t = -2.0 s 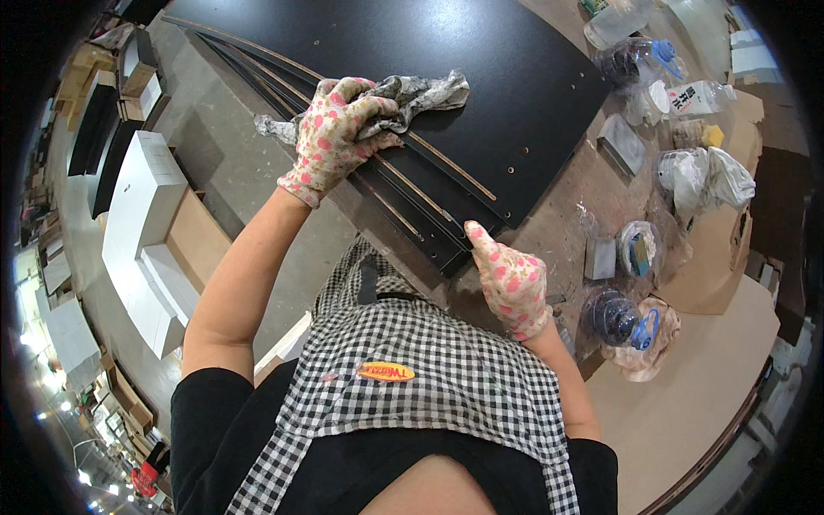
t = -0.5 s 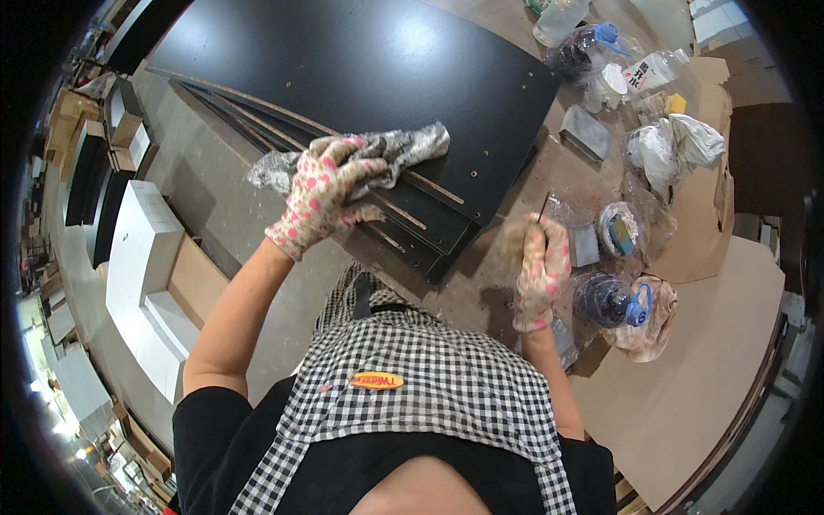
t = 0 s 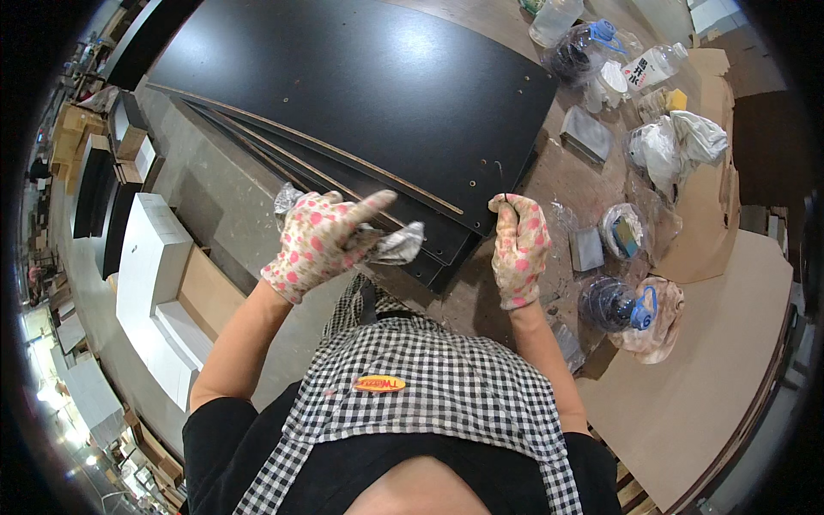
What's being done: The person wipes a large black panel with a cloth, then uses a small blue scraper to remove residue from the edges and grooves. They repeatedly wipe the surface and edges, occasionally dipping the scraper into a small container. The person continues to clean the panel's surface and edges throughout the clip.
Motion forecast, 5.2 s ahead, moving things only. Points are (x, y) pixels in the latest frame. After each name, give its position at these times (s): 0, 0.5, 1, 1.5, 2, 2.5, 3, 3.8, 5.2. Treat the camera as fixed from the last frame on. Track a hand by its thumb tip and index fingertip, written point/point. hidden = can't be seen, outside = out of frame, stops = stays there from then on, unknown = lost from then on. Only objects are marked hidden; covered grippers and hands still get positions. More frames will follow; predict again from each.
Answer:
stained grey-white cloth: (389, 242) (410, 262) (422, 256) (418, 257) (404, 272) (406, 268) (318, 214) (380, 286) (380, 282)
small thin scraper: (501, 180) (471, 217) (506, 223) (540, 155) (563, 103) hidden hidden (404, 256) (406, 261)
large black grooved panel: (367, 90) (362, 108) (373, 106) (381, 99) (371, 114) (362, 108) (365, 94) (364, 104) (364, 104)
left hand: (371, 239)/(383, 199) (401, 245)/(417, 211) (410, 233)/(420, 210) (402, 236)/(413, 212) (386, 252)/(398, 229) (395, 245)/(405, 224) (422, 219)/(430, 196) (363, 238)/(351, 260) (368, 234)/(358, 251)
right hand: (497, 208)/(500, 200) (482, 237)/(477, 227) (549, 203)/(541, 193) (554, 101)/(548, 97) (554, 111)/(544, 109) (551, 116)/(548, 104) (550, 118)/(545, 106) (446, 284)/(417, 249) (435, 299)/(415, 265)

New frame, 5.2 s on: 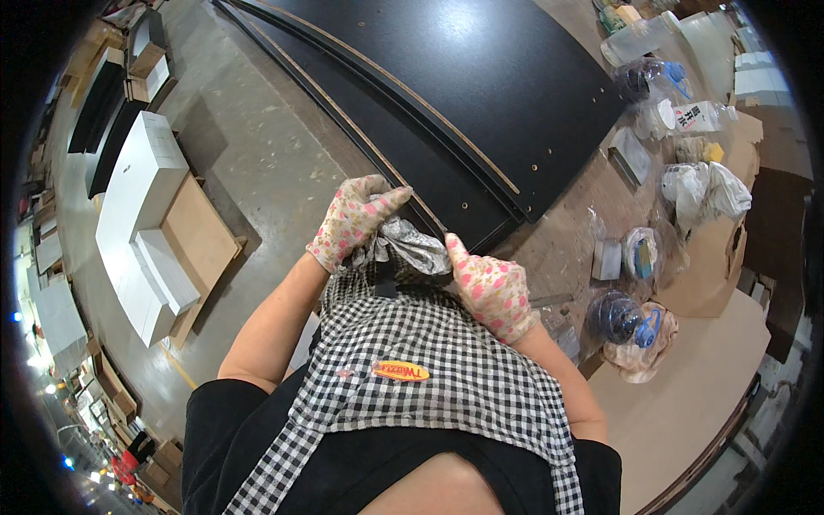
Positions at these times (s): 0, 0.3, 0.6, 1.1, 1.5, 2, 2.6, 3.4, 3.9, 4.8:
stained grey-white cloth: (409, 245) (408, 243) (416, 240) (423, 240) (423, 239) (424, 237) (378, 212) (331, 154) (398, 241) (397, 229)
small thin scraper: (442, 229) (443, 231) (455, 236) (454, 222) (454, 220) (459, 222) (498, 196) (556, 228) (523, 220) (451, 221)
left hand: (410, 191)/(391, 208) (413, 190)/(389, 209) (416, 188)/(397, 204) (420, 185)/(399, 203) (424, 185)/(406, 202) (420, 184)/(397, 200) (468, 227)/(472, 211) (405, 201)/(425, 183) (405, 223)/(399, 213) (408, 197)/(412, 172)
right hand: (463, 275)/(452, 235) (457, 281)/(452, 241) (470, 285)/(461, 244) (468, 258)/(461, 220) (473, 247)/(464, 219) (480, 246)/(471, 220) (514, 227)/(512, 200) (549, 246)/(548, 217) (539, 236)/(538, 222) (475, 250)/(466, 221)

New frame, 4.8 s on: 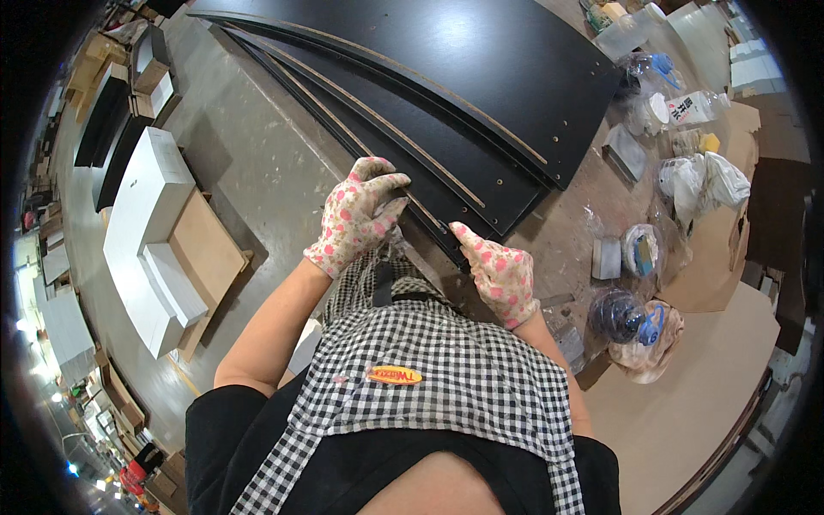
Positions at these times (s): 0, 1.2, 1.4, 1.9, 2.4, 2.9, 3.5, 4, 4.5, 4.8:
stained grey-white cloth: (391, 237) (388, 237) (392, 236) (398, 234) (398, 232) (394, 235) (370, 223) (332, 180) (330, 189) (331, 194)
small thin scraper: (444, 227) (454, 242) (453, 237) (462, 237) (458, 229) (458, 236) (529, 222) (492, 248) (470, 267) (473, 267)
large black grooved panel: (354, 129) (354, 129) (354, 129) (354, 129) (354, 129) (354, 129) (354, 129) (366, 128) (375, 129) (378, 128)
left hand: (401, 205)/(403, 180) (400, 200)/(400, 186) (402, 199)/(403, 184) (412, 195)/(412, 183) (412, 193)/(411, 180) (408, 195)/(408, 181) (463, 226)/(464, 214) (400, 211)/(406, 189) (407, 206)/(411, 185) (428, 191)/(431, 170)
right hand: (470, 254)/(458, 226) (470, 266)/(465, 236) (463, 269)/(460, 234) (471, 279)/(467, 239) (467, 270)/(463, 231) (472, 281)/(465, 238) (524, 260)/(532, 230) (496, 270)/(491, 259) (479, 282)/(480, 269) (482, 279)/(479, 265)

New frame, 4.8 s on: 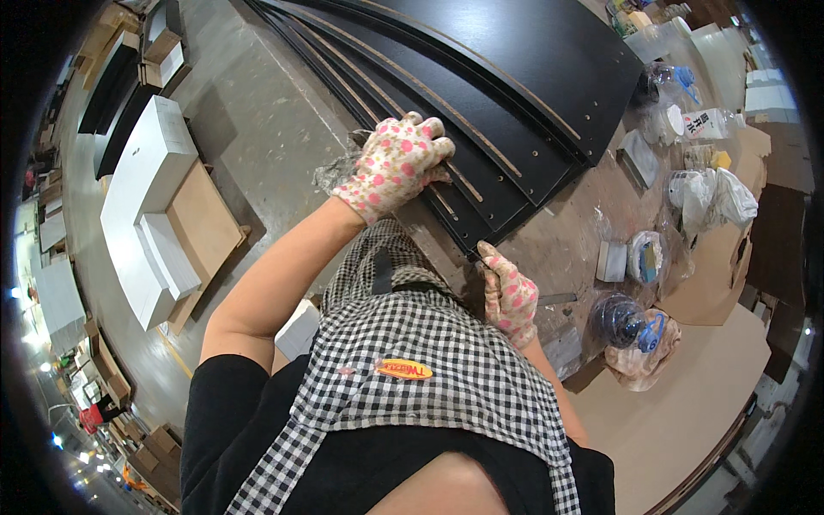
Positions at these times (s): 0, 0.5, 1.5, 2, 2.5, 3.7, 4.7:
stained grey-white cloth: (339, 169) (345, 171) (347, 167) (359, 169) (367, 185) (345, 161) (344, 170)
small thin scraper: (479, 257) (463, 214) (460, 223) (471, 228) (526, 211) (471, 261) (459, 218)
large black grooved panel: (399, 100) (433, 88) stops
large black grooved panel: (367, 103) (367, 103) (367, 103) (367, 103) (367, 103) (382, 107) (408, 108)
left hand: (440, 175)/(444, 154) (433, 172)/(434, 155) (426, 169)/(435, 157) (438, 165)/(442, 155) (462, 170)/(455, 154) (418, 201)/(434, 185) (426, 173)/(424, 161)
right hand: (486, 270)/(485, 255) (486, 244)/(468, 213) (473, 256)/(469, 220) (473, 270)/(474, 234) (517, 247)/(527, 220) (483, 273)/(478, 256) (486, 248)/(468, 215)

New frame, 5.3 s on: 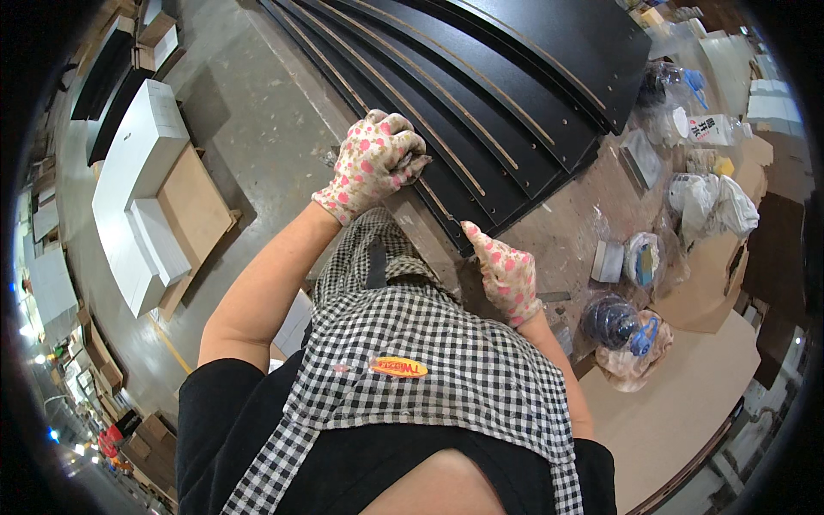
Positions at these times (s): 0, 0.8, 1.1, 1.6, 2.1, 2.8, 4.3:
stained grey-white cloth: (335, 156) (342, 156) (342, 158) (351, 136) (351, 166) (356, 178) (404, 217)
small thin scraper: (457, 221) (461, 225) (468, 229) (512, 233) (464, 253) hidden (471, 246)
large black grooved panel: (371, 97) (371, 97) (371, 97) (371, 97) (386, 108) (400, 121) (416, 137)
left hand: (421, 161)/(417, 151) (428, 158)/(426, 149) (426, 159)/(426, 149) (387, 136)/(389, 123) (420, 204)/(428, 189) (447, 197)/(448, 186) (414, 209)/(418, 198)
right hand: (484, 258)/(468, 221) (466, 269)/(467, 231) (480, 254)/(484, 224) (508, 262)/(511, 240) (480, 274)/(477, 258) (476, 275)/(470, 260) (484, 277)/(476, 242)

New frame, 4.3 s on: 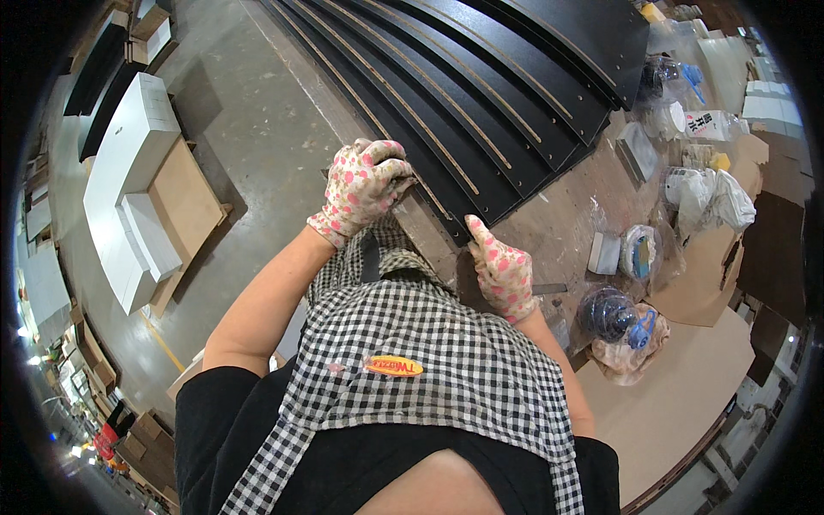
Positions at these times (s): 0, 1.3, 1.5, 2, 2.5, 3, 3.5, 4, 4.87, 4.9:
stained grey-white cloth: (394, 191) (382, 208) (339, 168) (302, 90) (367, 113) (300, 30) (277, 41) (242, 40) outside outside
small thin scraper: (463, 221) (521, 234) (545, 245) (547, 258) (569, 245) hidden hidden hidden hidden hidden
large black grooved panel: (586, 23) (586, 23) (586, 23) (586, 23) (586, 23) (586, 23) outside outside (456, 76) (456, 76)
left hand: (404, 183)/(408, 171) (462, 232)/(472, 214) (416, 176)/(431, 159) (312, 75)/(314, 65) (375, 88)/(381, 77) outside outside/(277, 17) outside/(252, 1) outside outside
right hand: (478, 254)/(469, 216) (510, 260)/(520, 240) (530, 271)/(542, 253) (539, 279)/(542, 268) (563, 260)/(561, 262) (602, 217)/(620, 206) outside (584, 6)/(586, 27) (542, 2)/(544, 45) (541, 3)/(542, 46)

